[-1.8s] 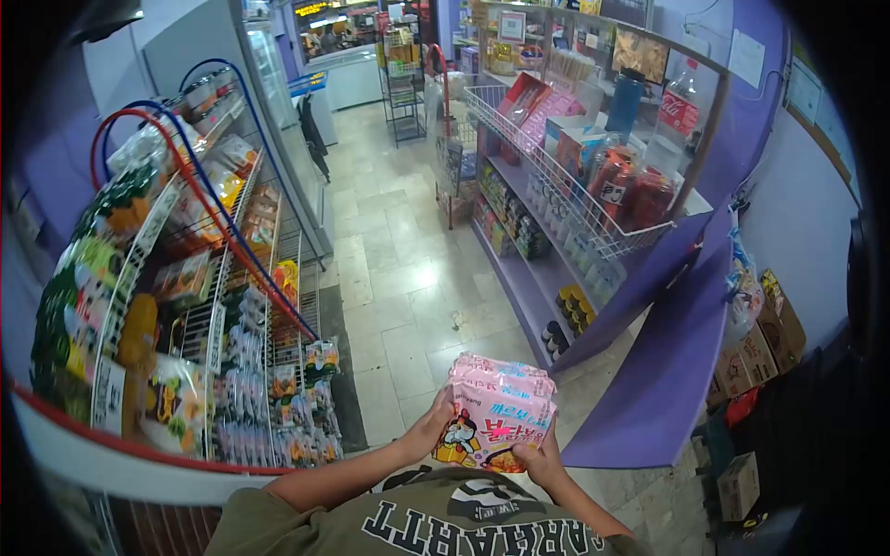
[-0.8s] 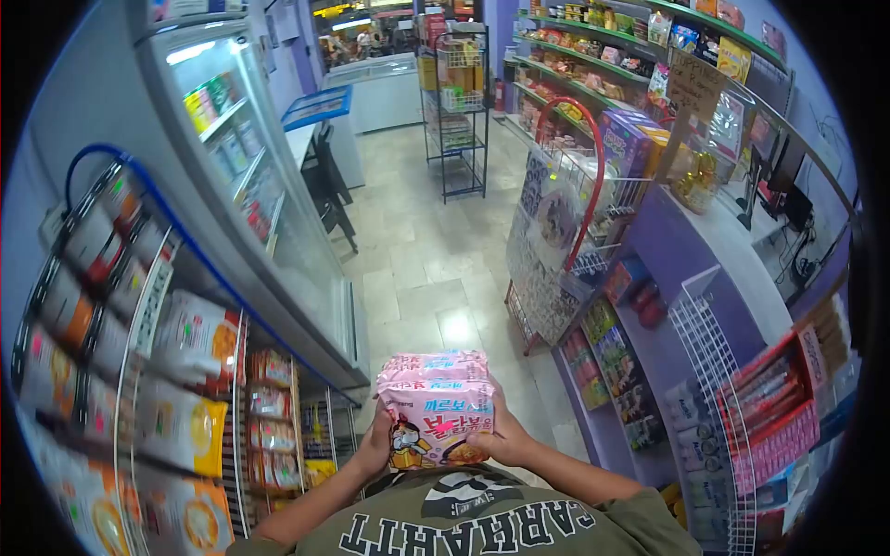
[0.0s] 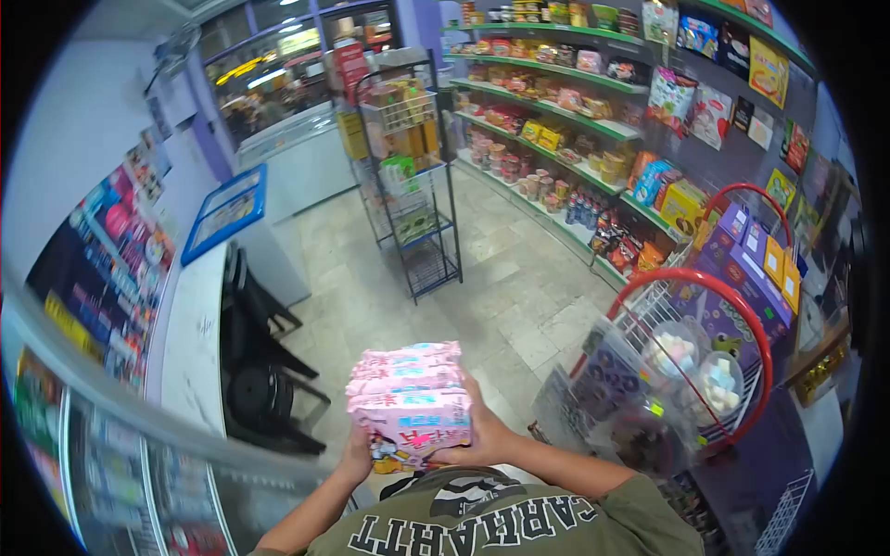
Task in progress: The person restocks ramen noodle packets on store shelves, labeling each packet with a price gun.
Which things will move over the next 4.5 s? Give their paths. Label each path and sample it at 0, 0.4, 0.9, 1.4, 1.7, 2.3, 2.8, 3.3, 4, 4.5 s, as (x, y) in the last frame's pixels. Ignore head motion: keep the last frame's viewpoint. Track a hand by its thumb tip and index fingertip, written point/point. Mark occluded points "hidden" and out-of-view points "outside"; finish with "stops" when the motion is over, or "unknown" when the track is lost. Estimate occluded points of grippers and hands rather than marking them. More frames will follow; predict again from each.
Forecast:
stack of pink ramen packets: (409, 406) (537, 264) (577, 173) (593, 132) (612, 109) (621, 115) (602, 94) (594, 99) stops
left hand: (360, 423)/(381, 409) (492, 241)/(512, 236) (551, 154)/(569, 161) (576, 121)/(585, 119) (600, 103)/(604, 98) (618, 106)/(619, 99) (571, 115)/(575, 113) (583, 101)/(584, 100) (596, 106)/(595, 100) (597, 111)/(596, 101)
right hand: (436, 460)/(456, 371) (517, 317)/(536, 293) (562, 195)/(593, 182) (585, 149)/(604, 140) (611, 124)/(619, 119) (621, 115)/(635, 117) (593, 102)/(597, 89) (602, 103)/(606, 95) stops

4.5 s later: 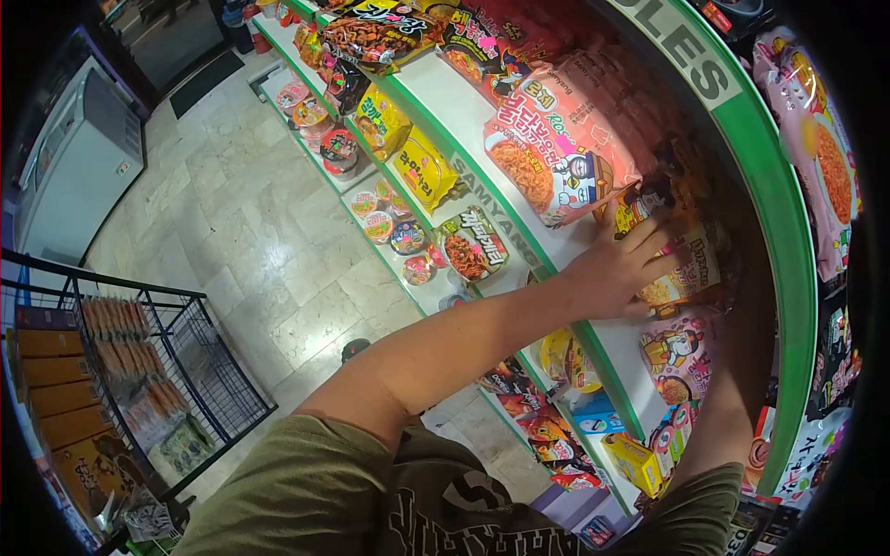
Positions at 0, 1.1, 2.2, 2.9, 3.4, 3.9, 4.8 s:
stack of pink ramen packets: (677, 354) (690, 351) (699, 348) stops
yellow-orange cheese ramen packet: (670, 257) (659, 235) (647, 238) stops
yellow and brown Jin Jjajang packet: (378, 35) (378, 35) (370, 31) (255, 269) (271, 292) (292, 310) (272, 275)
olive green Chapagetti packet: (473, 246) (473, 246) (473, 246) (468, 242) (473, 246) (505, 220) (488, 214)
left hand: (646, 311)/(675, 261) (648, 307)/(671, 260) (366, 34)/(369, 41) (236, 291)/(250, 283) (256, 317)/(263, 306) (276, 338)/(282, 321) (253, 313)/(268, 283)
right hand: (701, 206)/(714, 167) (696, 371)/(731, 347) (435, 363)/(449, 341) (463, 255)/(500, 221) (494, 236)/(502, 238) (533, 211)/(540, 211) (399, 280)/(404, 266)

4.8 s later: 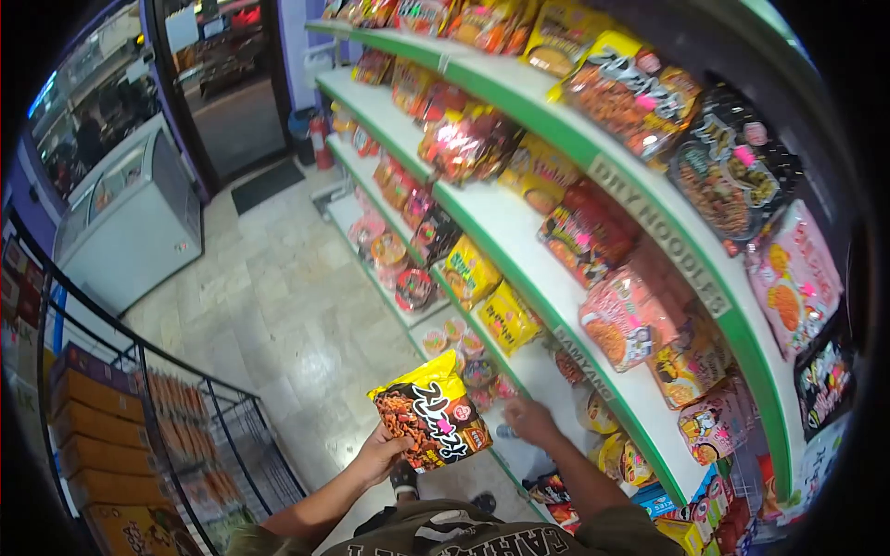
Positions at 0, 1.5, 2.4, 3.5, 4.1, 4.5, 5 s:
yellow and brown Jin Jjajang packet: (430, 413) (629, 74) (638, 88) (633, 84) stops
black jjajang noodle packet: (734, 170) (734, 170) (730, 168) (735, 165) (723, 164) (725, 161) (734, 150)
left hand: (412, 440)/(417, 417) (623, 130)/(599, 45) (679, 130)/(661, 44) (616, 114)/(574, 43) (596, 144)/(574, 65) (602, 175)/(571, 87) (480, 288)/(459, 212)
right hand: (505, 414)/(506, 404) (644, 133)/(659, 98) (709, 170)/(759, 119) (737, 167)/(774, 138) (712, 156)/(765, 121) (709, 158)/(764, 128) (714, 161)/(767, 114)

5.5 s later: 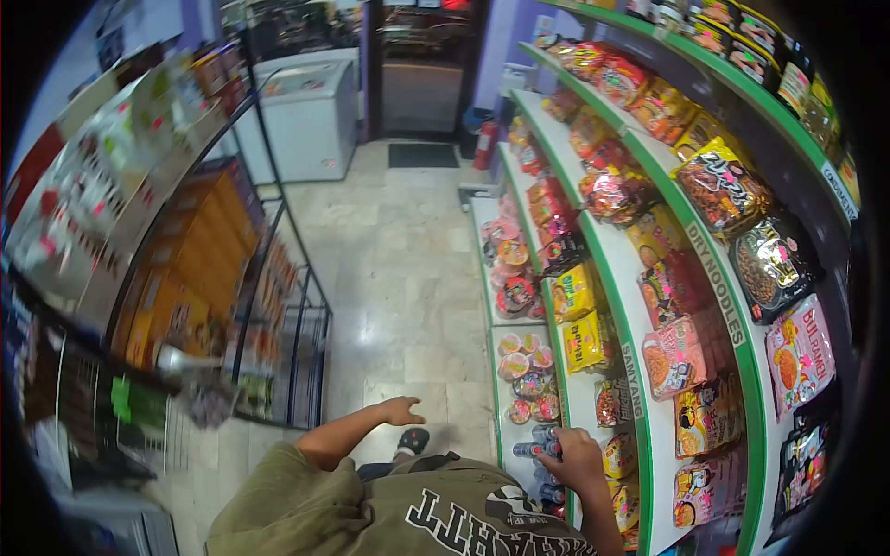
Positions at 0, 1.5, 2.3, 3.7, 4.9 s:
right hand: (542, 459)/(556, 434) outside unknown

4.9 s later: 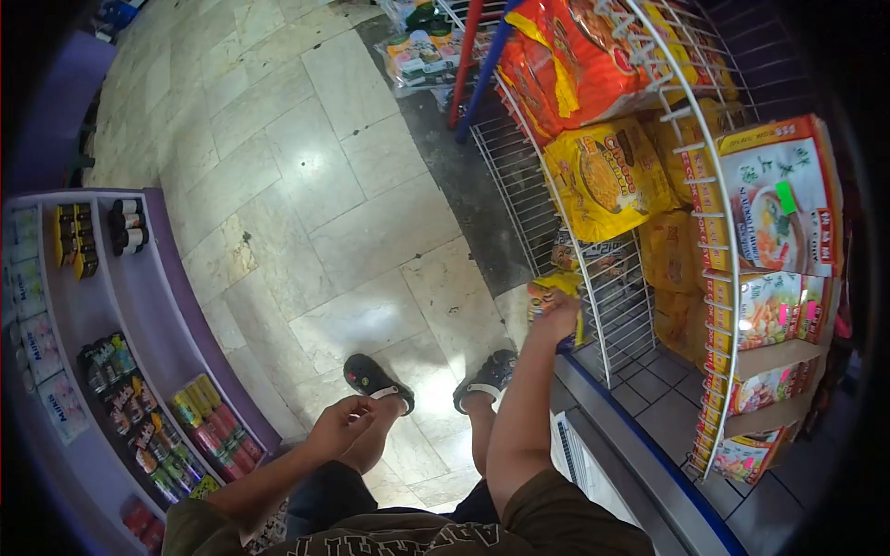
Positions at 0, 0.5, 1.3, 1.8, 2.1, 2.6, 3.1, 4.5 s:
yellow and blue ramen multipack bag: (559, 299) (245, 428) hidden hidden hidden hidden hidden hidden
left hand: (374, 416)/(376, 407) (244, 461)/(275, 461) unknown
right hand: (566, 297)/(562, 299) (290, 482)/(304, 497) unknown

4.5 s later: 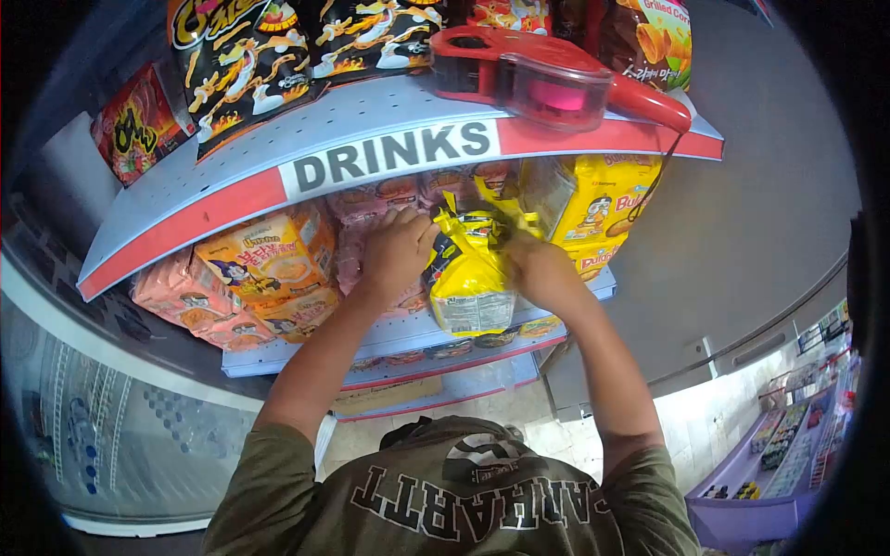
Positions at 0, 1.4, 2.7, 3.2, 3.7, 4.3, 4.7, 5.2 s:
yellow and blue ramen multipack bag: (470, 271) (465, 269) (480, 245) (441, 377) (369, 393) (434, 389) (441, 356) (426, 359)
stack of blue Jin Ramen packets: hidden hidden (469, 319) (638, 306) (472, 282) (478, 270) (475, 246) (476, 245)
left hand: (435, 230)/(426, 228) (425, 411)/(426, 403) (467, 256)/(454, 228) (399, 357)/(415, 329) (309, 392)/(316, 364) (359, 388)/(376, 365) (380, 360)/(408, 343) (384, 358)/(409, 339)
right hand: (518, 270)/(510, 254) (484, 283)/(485, 239) (489, 353)/(506, 287) (652, 355)/(656, 287) (473, 283)/(454, 253) (469, 250)/(451, 234) (486, 289)/(473, 250) (472, 278)/(478, 254)

